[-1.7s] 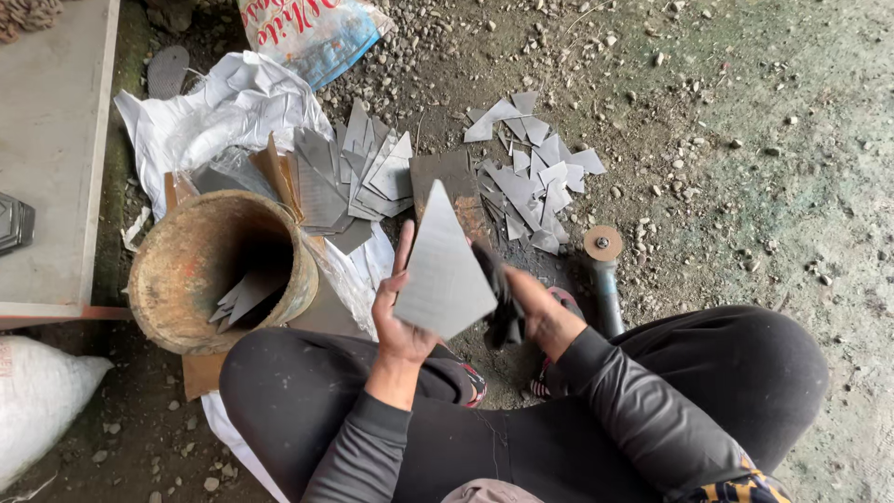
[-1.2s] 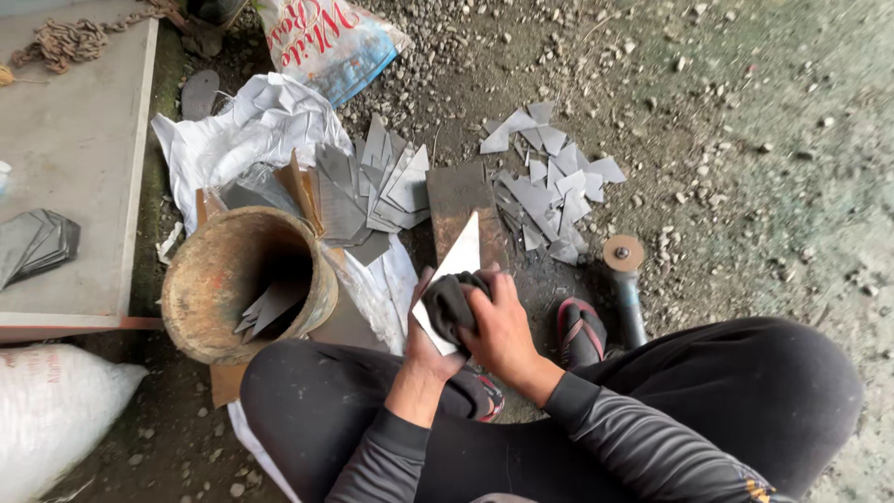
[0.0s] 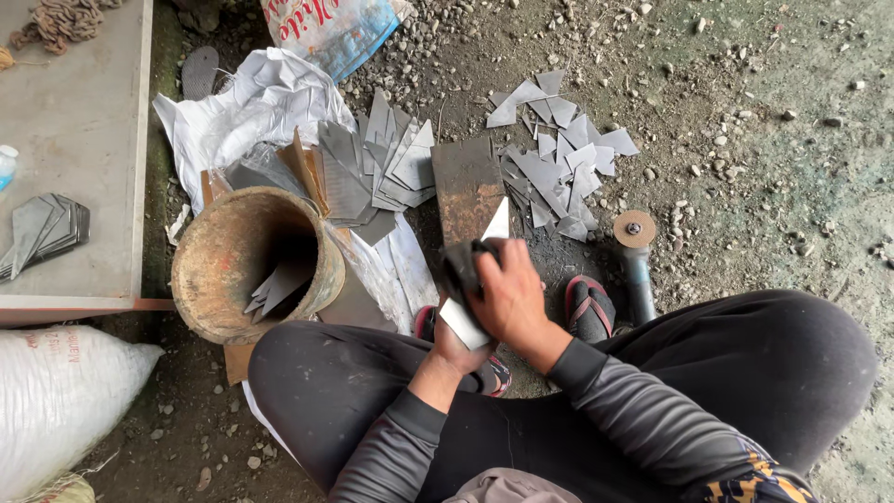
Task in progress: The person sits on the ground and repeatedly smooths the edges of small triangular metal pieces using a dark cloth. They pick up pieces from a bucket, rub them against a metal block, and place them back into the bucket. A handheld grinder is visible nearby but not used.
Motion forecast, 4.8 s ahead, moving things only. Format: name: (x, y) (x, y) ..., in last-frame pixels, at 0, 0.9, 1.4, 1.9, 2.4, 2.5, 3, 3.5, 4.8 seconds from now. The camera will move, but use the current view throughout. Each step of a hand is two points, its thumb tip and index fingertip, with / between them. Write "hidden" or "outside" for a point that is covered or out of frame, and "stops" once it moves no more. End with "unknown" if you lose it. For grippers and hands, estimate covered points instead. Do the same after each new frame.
dark cloth: (469, 268) (542, 212) (476, 270) (588, 192) (584, 218) (583, 220) (566, 228) (535, 232) (511, 232)
kite-shaped metal piece: (472, 286) (454, 274) (467, 281) (482, 300) (271, 246) (243, 251) (286, 280) stops
kite-shaped metal piece: hidden hidden hidden hidden hidden hidden hidden (399, 173) (487, 227)
left hand: (449, 270)/(499, 255) (412, 262)/(473, 224) (438, 275)/(483, 256) (446, 281)/(514, 265) (251, 261)/(254, 250) (226, 268)/(220, 257) (240, 230)/(242, 239) (410, 187)/(392, 184) (473, 232)/(471, 240)
right hand: (469, 282)/(479, 259) (546, 215)/(566, 195) (485, 287)/(492, 255) (593, 174)/(606, 172) (588, 200)/(597, 202) (586, 206)/(596, 210) (567, 215)/(574, 215) (534, 226)/(542, 222) (510, 220)/(520, 209)

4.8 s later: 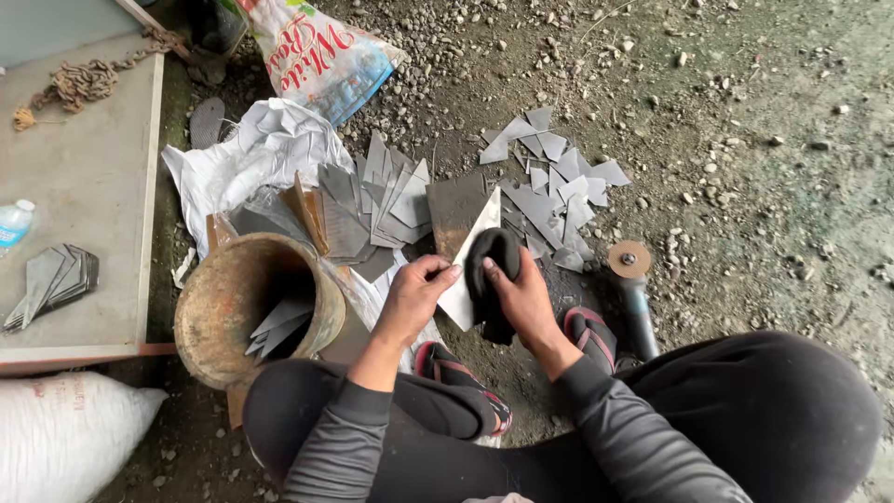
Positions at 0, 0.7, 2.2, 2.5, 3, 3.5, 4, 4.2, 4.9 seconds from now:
dark cloth: (492, 272) (515, 293) (508, 288) (565, 233) (502, 295) (566, 252) (513, 286) (543, 261) (469, 333)
kite-shaped metal piece: (468, 268) (476, 307) (484, 326) (499, 344) (490, 341) (484, 331) (489, 347) (497, 351) (478, 295)
left hand: (454, 274)/(454, 281) (439, 297)/(494, 280) (456, 321)/(497, 304) (469, 330)/(528, 327) (463, 325)/(505, 317) (452, 316)/(509, 288) (473, 329)/(524, 321) (475, 342)/(526, 327) (433, 306)/(496, 297)
right hand: (490, 262)/(500, 249) (521, 287)/(529, 264) (512, 297)/(531, 271) (571, 244)/(592, 227) (504, 311)/(518, 289) (570, 252)/(594, 244) (517, 290)/(534, 267) (544, 263)/(565, 246) (474, 348)/(482, 320)

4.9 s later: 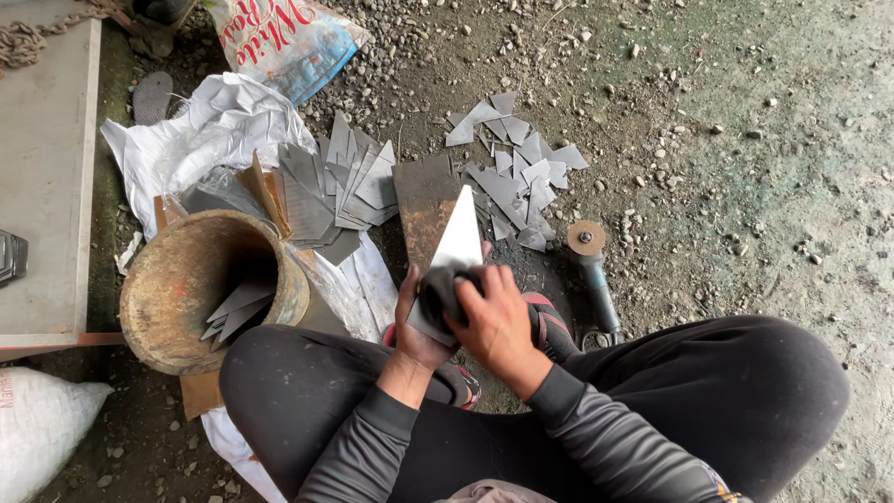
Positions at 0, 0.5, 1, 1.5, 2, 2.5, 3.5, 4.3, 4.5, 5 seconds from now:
dark cloth: (446, 293) (532, 209) (424, 321) (456, 274) (492, 240) (508, 253) (491, 327) (440, 292) (447, 276) (436, 300)
kite-shaped metal piece: (454, 258) (471, 301) (436, 266) (444, 278) (469, 312) (428, 275) (431, 275) (437, 268) (446, 271) (455, 258)
left hand: (409, 269)/(471, 261) (445, 284)/(500, 276) (406, 275)/(446, 239) (421, 272)/(465, 249) (457, 298)/(496, 285) (410, 256)/(444, 237) (386, 258)/(434, 226) (413, 264)/(468, 244) (424, 260)/(479, 250) (414, 271)/(488, 255)
right hand: (450, 309)/(459, 280) (535, 206)/(555, 198) (429, 340)/(439, 313) (462, 290)/(478, 267) (492, 249)/(509, 228) (513, 234)/(509, 238) (489, 255)/(466, 260) (448, 295)/(453, 268) (447, 287)/(461, 269) (442, 304)/(458, 283)

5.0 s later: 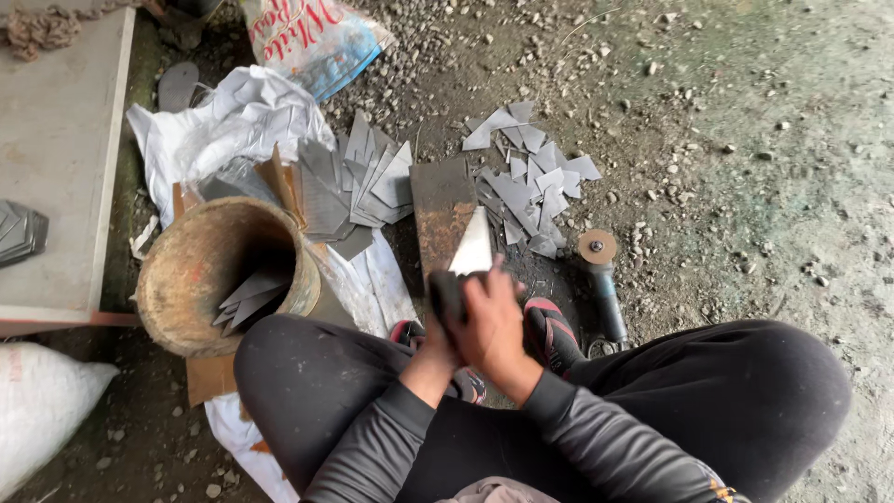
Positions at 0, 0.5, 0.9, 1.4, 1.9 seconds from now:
dark cloth: (447, 299) (458, 285) (459, 282) (560, 201) (452, 295)
kite-shaped metal piece: (469, 258) (464, 275) (470, 290) (489, 316) (438, 268)
left hand: (428, 269)/(501, 258) (440, 266)/(484, 250) (439, 273)/(492, 266) (468, 293)/(524, 294) (407, 266)/(458, 229)
right hand: (453, 304)/(470, 284) (460, 288)/(478, 277) (459, 295)/(472, 274) (563, 195)/(584, 200) (455, 313)/(466, 289)

